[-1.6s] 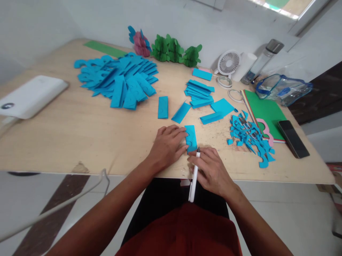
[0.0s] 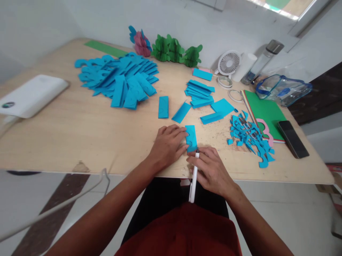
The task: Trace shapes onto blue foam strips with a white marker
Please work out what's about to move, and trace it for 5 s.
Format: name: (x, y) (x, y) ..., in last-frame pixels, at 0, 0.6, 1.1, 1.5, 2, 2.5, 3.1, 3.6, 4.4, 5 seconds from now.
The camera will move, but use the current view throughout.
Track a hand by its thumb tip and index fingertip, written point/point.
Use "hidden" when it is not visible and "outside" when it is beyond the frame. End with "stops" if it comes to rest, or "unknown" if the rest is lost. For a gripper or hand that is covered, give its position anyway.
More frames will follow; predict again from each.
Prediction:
white marker pen: (194, 176) (195, 176) (194, 175) (194, 175) (194, 175) (194, 175) (200, 172) (220, 129) (209, 123) (205, 125)
right hand: (193, 168)/(184, 162) (194, 168)/(186, 163) (193, 167)/(185, 160) (194, 167)/(185, 161) (193, 167)/(185, 161) (194, 167)/(185, 160) (195, 163)/(189, 154) (204, 127)/(198, 126) (193, 125)/(192, 126) (191, 126)/(189, 125)

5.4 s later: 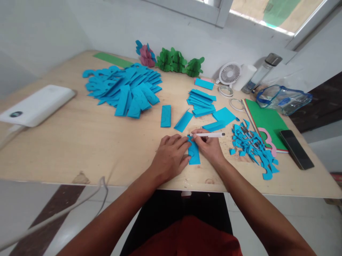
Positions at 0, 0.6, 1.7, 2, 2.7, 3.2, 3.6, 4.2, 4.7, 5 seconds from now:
white marker pen: (207, 135) (206, 135) (207, 135) (207, 136) (209, 138) (210, 140) (211, 142) (213, 145) (214, 149) (214, 151)
right hand: (193, 135)/(191, 135) (193, 136)/(191, 135) (193, 136)/(191, 135) (194, 137)/(191, 136) (195, 138)/(193, 137) (196, 140)/(195, 139) (197, 141)/(195, 140) (199, 144)/(196, 142) (200, 148)/(198, 146) (201, 149)/(198, 147)

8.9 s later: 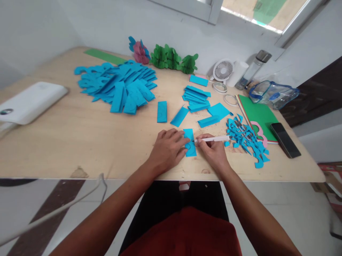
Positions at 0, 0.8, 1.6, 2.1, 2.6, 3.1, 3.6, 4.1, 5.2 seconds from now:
white marker pen: (213, 139) (212, 140) (215, 147) (216, 150) (216, 149) (215, 150) (216, 150) (216, 151) (216, 153)
right hand: (198, 140)/(196, 140) (197, 142)/(195, 142) (199, 146)/(197, 146) (200, 149)/(198, 148) (200, 148)/(198, 148) (200, 148)/(198, 149) (200, 148)/(198, 149) (200, 150)/(198, 150) (201, 152)/(198, 153)

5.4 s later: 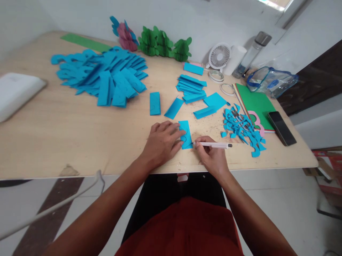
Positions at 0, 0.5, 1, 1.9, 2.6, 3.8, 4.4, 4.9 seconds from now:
white marker pen: (213, 144) (210, 149) (206, 151) stops
right hand: (197, 144)/(194, 146) (193, 147)/(190, 148) (189, 150)/(186, 151) stops

